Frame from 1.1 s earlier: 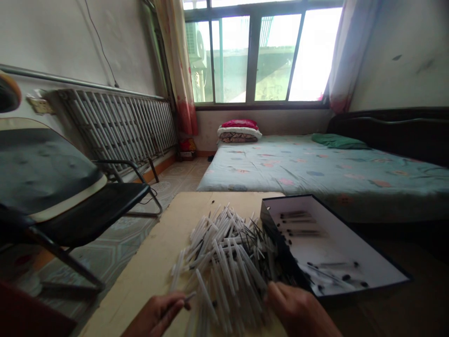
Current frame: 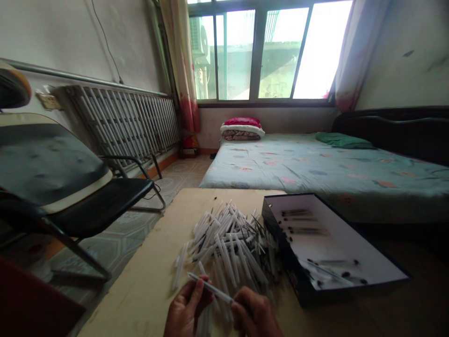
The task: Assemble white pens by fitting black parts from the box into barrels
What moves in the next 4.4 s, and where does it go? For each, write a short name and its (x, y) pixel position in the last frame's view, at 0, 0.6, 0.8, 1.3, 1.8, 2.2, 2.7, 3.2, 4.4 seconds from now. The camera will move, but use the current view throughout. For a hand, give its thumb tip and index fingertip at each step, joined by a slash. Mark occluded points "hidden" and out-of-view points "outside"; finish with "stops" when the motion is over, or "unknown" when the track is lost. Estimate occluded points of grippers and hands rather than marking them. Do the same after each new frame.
translucent white pen barrel: (210, 287) (210, 289) (211, 290) (211, 288) (212, 288) (212, 287) (211, 287) (173, 273) hidden
left hand: (207, 281)/(205, 277) (206, 288)/(205, 281) (207, 288)/(205, 281) (209, 287)/(207, 280) (209, 286)/(206, 280) (209, 286)/(206, 279) (207, 286)/(205, 280) (168, 269)/(168, 270) (216, 264)/(213, 252)
right hand: (233, 300)/(236, 318) (235, 299)/(235, 304) (237, 297)/(236, 316) (238, 299)/(237, 301) (237, 294)/(233, 312) (238, 292)/(235, 312) (234, 300)/(236, 302) (259, 278)/(260, 292) (301, 255)/(303, 254)

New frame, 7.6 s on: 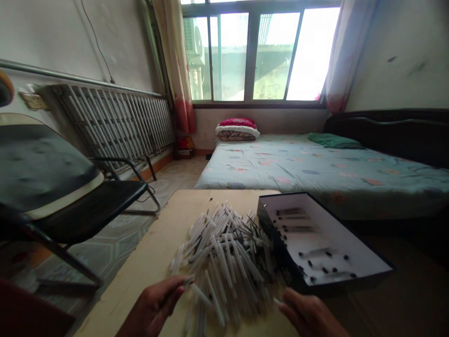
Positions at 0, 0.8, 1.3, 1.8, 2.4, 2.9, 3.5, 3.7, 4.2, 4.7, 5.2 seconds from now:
translucent white pen barrel: (178, 286) (207, 288) (211, 296) (211, 298) (212, 298) (212, 296) (212, 299) (212, 297) (211, 298) (172, 285) (209, 287)
thin pen refill: hidden hidden hidden hidden hidden hidden hidden hidden hidden (240, 284) (245, 273)
left hand: (187, 291)/(195, 283) (201, 283)/(198, 277) (206, 291)/(206, 288) (207, 293)/(206, 290) (208, 293)/(206, 290) (209, 294)/(206, 290) (207, 294)/(205, 289) (206, 294)/(205, 289) (204, 294)/(205, 291) (172, 283)/(171, 282) (211, 274)/(209, 276)
right hand: (277, 303)/(281, 316) (235, 289)/(233, 314) (237, 305)/(238, 322) (237, 304)/(237, 317) (238, 303)/(235, 321) (240, 300)/(233, 317) (239, 303)/(236, 314) (240, 299)/(233, 310) (235, 307)/(234, 315) (257, 292)/(261, 307) (248, 288)/(250, 301)

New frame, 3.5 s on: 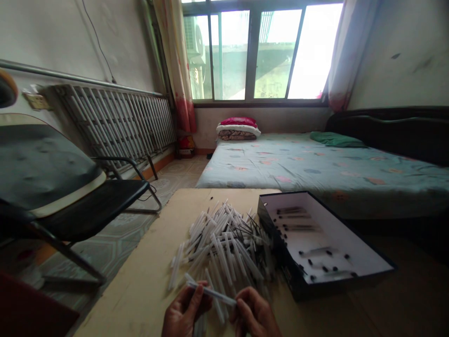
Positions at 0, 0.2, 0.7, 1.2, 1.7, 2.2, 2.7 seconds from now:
translucent white pen barrel: (212, 293) (212, 291) (211, 292) (173, 279) (208, 281) hidden hidden
thin pen refill: hidden hidden hidden (240, 279) (245, 269) hidden hidden
left hand: (207, 289)/(205, 284) (206, 288)/(205, 284) (204, 288)/(205, 285) (172, 277)/(172, 277) (210, 269)/(209, 271) (245, 230)/(242, 237) (236, 246)/(234, 242)
right hand: (238, 297)/(236, 308) (239, 293)/(233, 304) (234, 301)/(233, 309) (257, 287)/(260, 302) (247, 283)/(250, 296) (265, 263)/(263, 264) (309, 234)/(306, 236)

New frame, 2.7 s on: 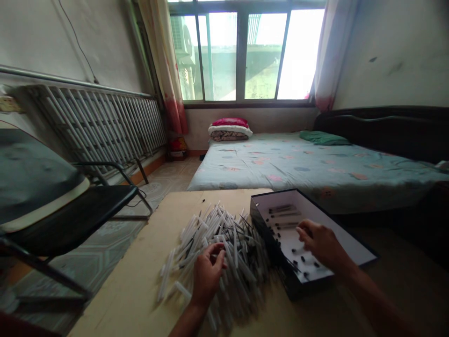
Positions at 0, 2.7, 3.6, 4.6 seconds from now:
translucent white pen barrel: hidden (169, 295) (206, 293) (204, 288)
left hand: (227, 250)/(226, 246) (188, 299)/(193, 296) (200, 286)/(202, 282) (201, 288)/(200, 283)

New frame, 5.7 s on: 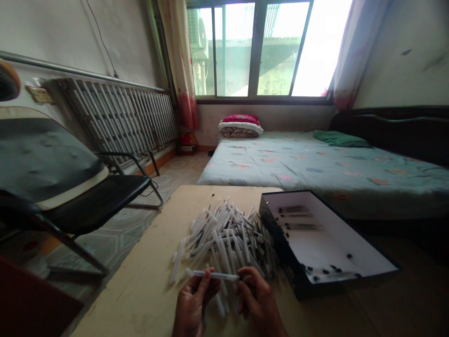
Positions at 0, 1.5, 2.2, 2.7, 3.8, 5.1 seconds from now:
translucent white pen barrel: (214, 275) (196, 256) hidden hidden hidden hidden
left hand: (213, 274)/(212, 270) (192, 257)/(191, 257) (230, 244)/(224, 234) (220, 263)/(216, 254) (233, 303)/(245, 288) (229, 320)/(231, 315)
right hand: (239, 280)/(237, 283) (262, 264)/(265, 275) (271, 247)/(269, 246) (302, 223)/(304, 224) (241, 298)/(241, 307) (249, 325)/outside

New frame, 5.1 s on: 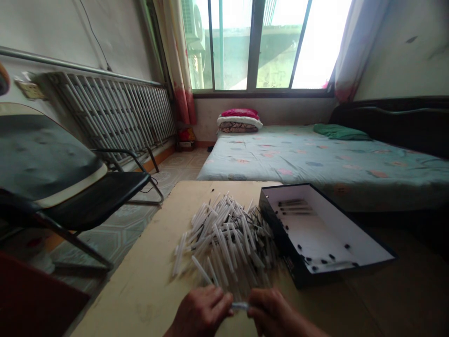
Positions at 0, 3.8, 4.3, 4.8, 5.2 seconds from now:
translucent white pen barrel: (239, 306) (262, 276) (260, 277) (236, 266) (219, 282)
right hand: (250, 312)/(256, 326) (281, 305)/(282, 322) (280, 305)/(280, 322) (252, 289)/(253, 305) (244, 291)/(234, 320)

